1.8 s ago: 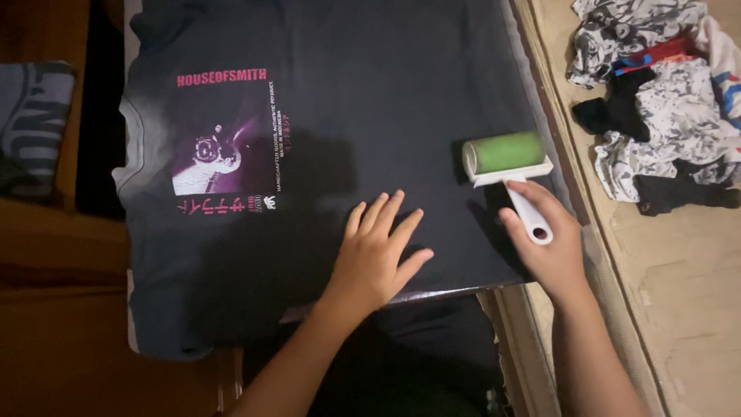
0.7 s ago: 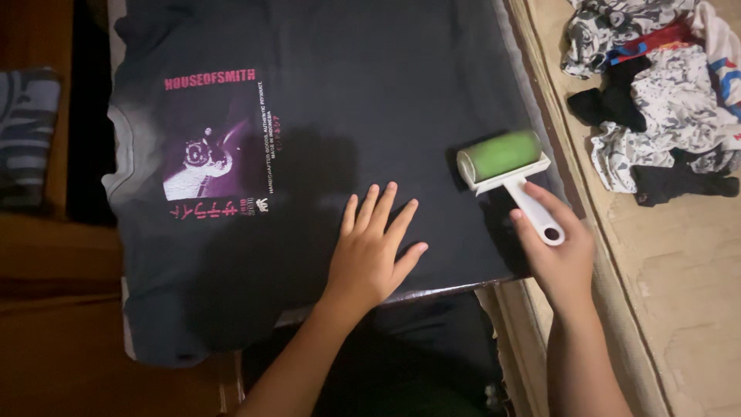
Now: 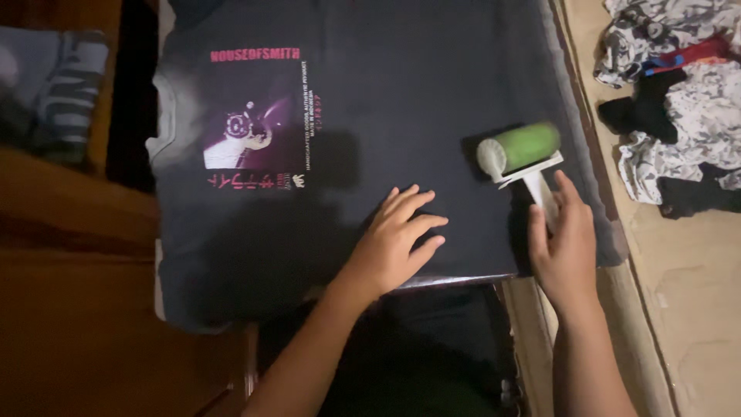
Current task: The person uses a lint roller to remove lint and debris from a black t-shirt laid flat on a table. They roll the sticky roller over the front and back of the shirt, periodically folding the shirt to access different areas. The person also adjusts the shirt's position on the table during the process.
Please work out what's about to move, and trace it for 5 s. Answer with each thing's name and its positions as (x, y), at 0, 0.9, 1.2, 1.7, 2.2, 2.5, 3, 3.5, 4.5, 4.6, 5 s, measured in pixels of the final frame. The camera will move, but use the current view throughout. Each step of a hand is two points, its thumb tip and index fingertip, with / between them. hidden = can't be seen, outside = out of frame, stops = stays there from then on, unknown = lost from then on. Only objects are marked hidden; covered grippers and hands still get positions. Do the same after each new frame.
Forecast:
black printed t-shirt: (365, 133) (365, 133) (365, 133) (352, 123) (349, 117) (356, 120) (356, 120) (353, 121) (355, 119) (354, 115) (364, 105)
green lint roller with white handle: (523, 158) (521, 156) (600, 166) (575, 204) (445, 248) (447, 248) (453, 264) stops
left hand: (440, 239)/(441, 221) (365, 252)/(366, 235) (512, 280)/(519, 241) (483, 163)/(483, 153) (489, 144)/(489, 133) (439, 196)/(440, 161) (298, 287)/(285, 257) (275, 250)/(269, 244) (208, 277)/(209, 270) (186, 258)/(185, 250) (157, 140)/(160, 138)
right hand: (536, 210)/(562, 174) (528, 207)/(562, 172) (591, 216)/(620, 195) (588, 245)/(597, 212) (489, 267)/(470, 235) (487, 265)/(487, 224) (515, 208)/(525, 188) (493, 190)/(500, 180) (540, 172)/(548, 142) (546, 169)/(548, 153) (579, 136)/(586, 120)

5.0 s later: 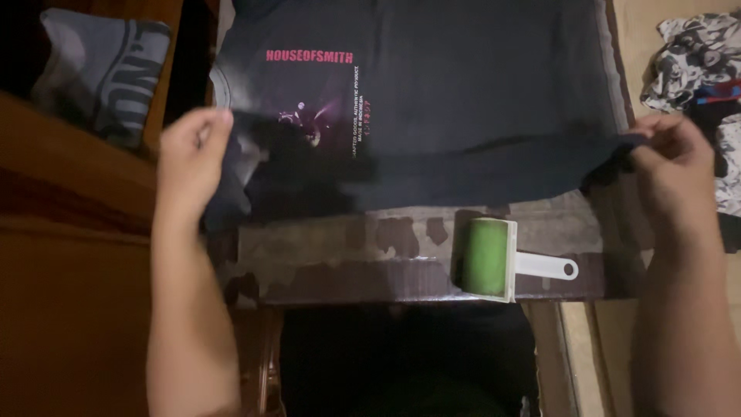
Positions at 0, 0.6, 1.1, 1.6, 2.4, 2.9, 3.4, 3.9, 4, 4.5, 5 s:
left hand: (229, 119)/(230, 118) (276, 143)/(254, 105) (199, 87)/(197, 77) (214, 118)/(176, 95) (218, 177)/(206, 170) (186, 175)/(161, 161) (217, 202)/(171, 183) (230, 151)/(223, 125) (224, 137)/(223, 125) (210, 62)/(198, 44) (231, 184)/(202, 164)
right hand: (631, 150)/(640, 134) (604, 118)/(636, 82) (623, 104)/(664, 70) (612, 136)/(647, 111) (619, 168)/(650, 158) (650, 168)/(692, 147) (630, 171)/(678, 141) (343, 166)/(332, 142) (322, 154)/(306, 126) (309, 77)/(312, 66) (351, 125)/(360, 100)

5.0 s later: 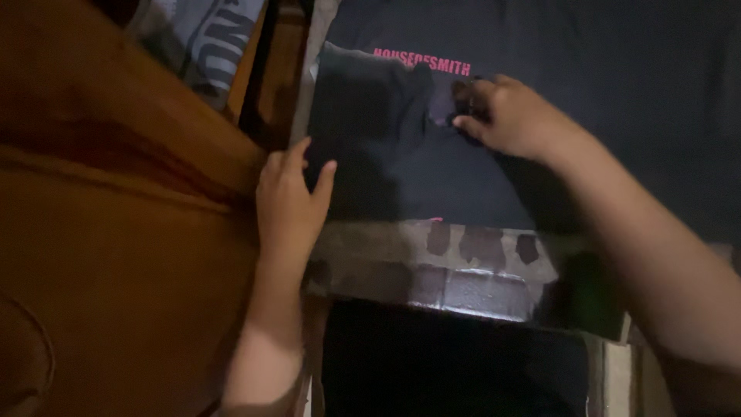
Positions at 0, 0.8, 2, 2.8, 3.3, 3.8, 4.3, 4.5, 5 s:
black printed t-shirt: (527, 110) (540, 109) (540, 109) (532, 115) (534, 117) (538, 119) (543, 123) (548, 126) (547, 128)
left hand: (331, 166)/(305, 141) (409, 92)/(410, 68) (389, 59)/(371, 37) (416, 88)/(430, 58) (409, 54)/(412, 42) (384, 149)/(374, 120) (332, 185)/(326, 167) (331, 197)/(308, 177) (306, 199)/(290, 175)
right hand: (460, 123)/(470, 96) (611, 136)/(624, 106) (719, 156)/outside outside outside outside outside outside outside

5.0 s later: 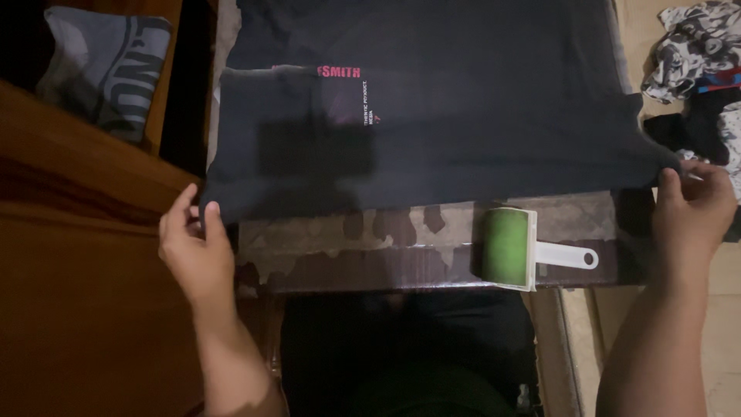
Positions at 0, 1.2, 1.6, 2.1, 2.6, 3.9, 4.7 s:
left hand: (212, 208)/(191, 187) (271, 100)/(252, 79) (275, 98)/(250, 78) (273, 98)/(246, 81) (292, 96)/(281, 80) (346, 118)/(346, 113) (361, 126)/(364, 117)
right hand: (670, 182)/(682, 178) (333, 128)/(330, 105) (325, 85)/(336, 73) (319, 64)/(325, 62) (397, 111)/(399, 90) (592, 126)/(598, 114) (638, 115)/(649, 108)

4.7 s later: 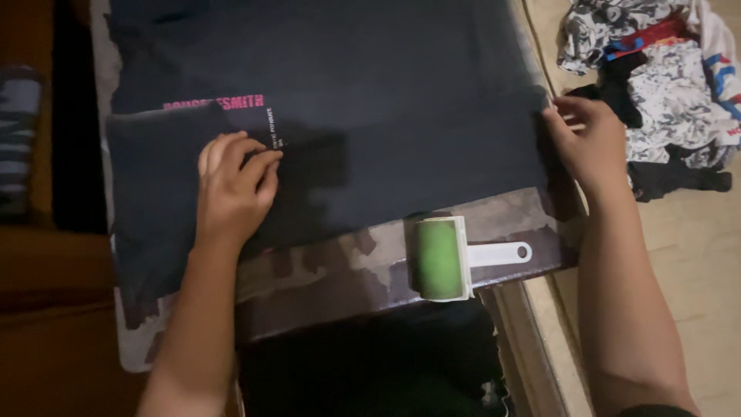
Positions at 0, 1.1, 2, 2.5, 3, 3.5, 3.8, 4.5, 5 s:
black printed t-shirt: (330, 125) (328, 124) (321, 110) stops
green lint roller with white handle: (452, 257) (452, 257) (452, 257) (523, 224) (524, 161) (519, 119) (528, 182) (516, 132) (510, 123)
left hand: (273, 165)/(274, 155) (280, 165)/(284, 149) (338, 192)/(324, 150) (351, 206)/(330, 157) (374, 178)/(365, 137) (377, 180)/(369, 136) (369, 185)/(369, 145) (386, 200)/(365, 134) (389, 201)/(364, 133)
right hand: (550, 111)/(559, 102) (557, 87)/(572, 68) (500, 259)/(492, 215) (537, 256)/(554, 217) (524, 204)/(528, 187) (520, 158)/(522, 141) (532, 229)/(532, 210) (521, 170)/(522, 155) (517, 161)/(522, 145)

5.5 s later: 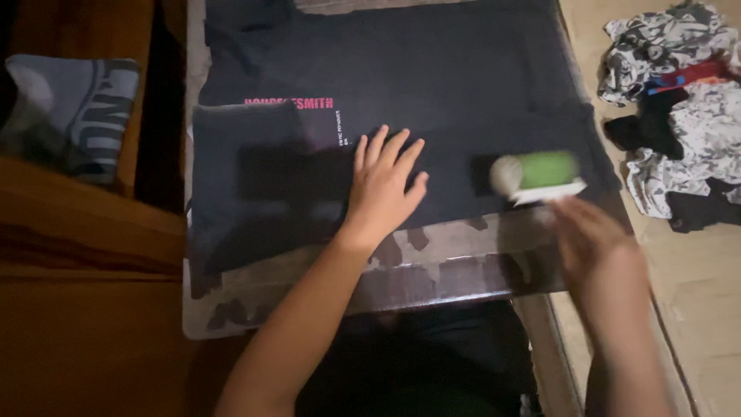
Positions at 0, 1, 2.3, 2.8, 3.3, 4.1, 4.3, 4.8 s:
green lint roller with white handle: (541, 180) (502, 199) (483, 157) (497, 194) (475, 145) (488, 190) (484, 188) (482, 148)
left hand: (426, 178)/(420, 142) (399, 166)/(401, 152) (400, 169)/(395, 145) stops
right hand: (556, 222)/(557, 209) (514, 243)/(511, 227) (493, 194)/(491, 178) (511, 243)/(507, 227) (481, 184)/(480, 168) (490, 249)/(509, 208) (493, 247)/(493, 216) (487, 187)/(475, 163)

